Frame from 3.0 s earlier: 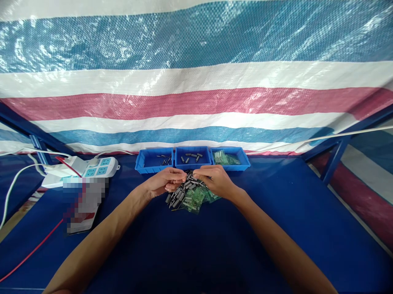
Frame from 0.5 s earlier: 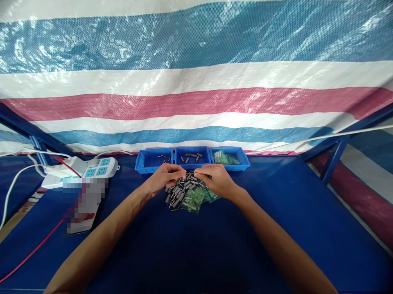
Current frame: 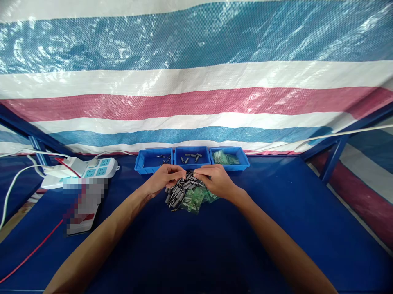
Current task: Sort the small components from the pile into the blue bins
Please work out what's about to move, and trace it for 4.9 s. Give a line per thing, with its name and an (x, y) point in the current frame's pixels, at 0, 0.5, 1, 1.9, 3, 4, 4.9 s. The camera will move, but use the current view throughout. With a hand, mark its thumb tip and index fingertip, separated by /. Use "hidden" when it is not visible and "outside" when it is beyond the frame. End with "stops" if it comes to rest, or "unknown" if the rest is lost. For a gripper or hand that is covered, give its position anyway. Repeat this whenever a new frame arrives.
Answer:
bunch of small black capacitors: (177, 179) (177, 179) (178, 178) (179, 177) (181, 171) stops
left hand: (187, 172)/(184, 179) (186, 172)/(184, 179) (186, 172)/(184, 179) (188, 171)/(185, 178) (187, 168)/(185, 175) (184, 163)/(182, 170) (186, 167)/(184, 173)

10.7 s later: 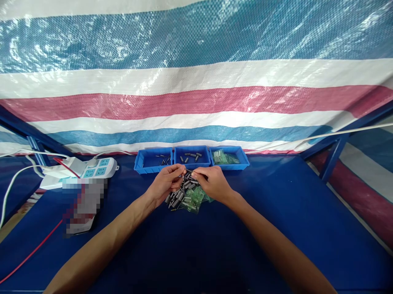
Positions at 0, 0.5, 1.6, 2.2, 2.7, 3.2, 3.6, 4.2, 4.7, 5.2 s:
left hand: (186, 166)/(184, 174) (186, 166)/(184, 175) (179, 172)/(180, 174) (178, 174)/(177, 173) (181, 170)/(181, 170) (182, 171)/(181, 168) (182, 173)/(180, 172) (186, 165)/(186, 171) stops
right hand: (194, 172)/(201, 184) (194, 173)/(201, 184) (194, 171)/(198, 182) (193, 172)/(199, 183) (191, 172)/(192, 177) (192, 171)/(193, 179) (194, 171)/(192, 178) (194, 169)/(192, 174) (194, 169)/(192, 174) (194, 169)/(195, 179)

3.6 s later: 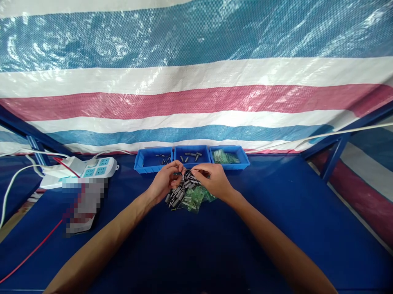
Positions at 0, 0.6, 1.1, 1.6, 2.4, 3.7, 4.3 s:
left hand: (182, 173)/(180, 172) (187, 165)/(186, 171) stops
right hand: (194, 171)/(193, 178) (195, 169)/(192, 174) (195, 169)/(192, 173) (195, 169)/(195, 179) (195, 169)/(200, 180) (190, 178)/(196, 188) (191, 175)/(196, 185)

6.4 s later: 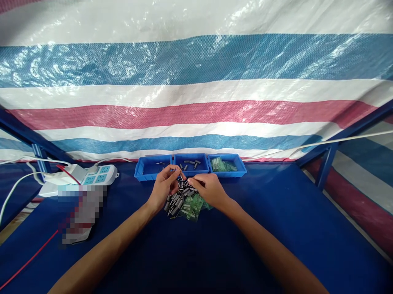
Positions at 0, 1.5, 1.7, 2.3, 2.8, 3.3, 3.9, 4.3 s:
bunch of small black capacitors: (176, 175) (181, 178) (179, 177) (164, 168) stops
small black capacitor: hidden hidden hidden (172, 218) (172, 218) (172, 219) (178, 198) (186, 185)
left hand: (181, 169)/(182, 172) (187, 177)/(188, 180) (182, 173)/(185, 175) (159, 157)/(163, 156) stops
right hand: (190, 179)/(198, 191) (187, 183)/(192, 195) (188, 179)/(195, 193) (200, 180)/(207, 190) (188, 206)/(188, 211) (177, 219)/(179, 220) (180, 201)/(183, 205) (188, 188)/(188, 191)

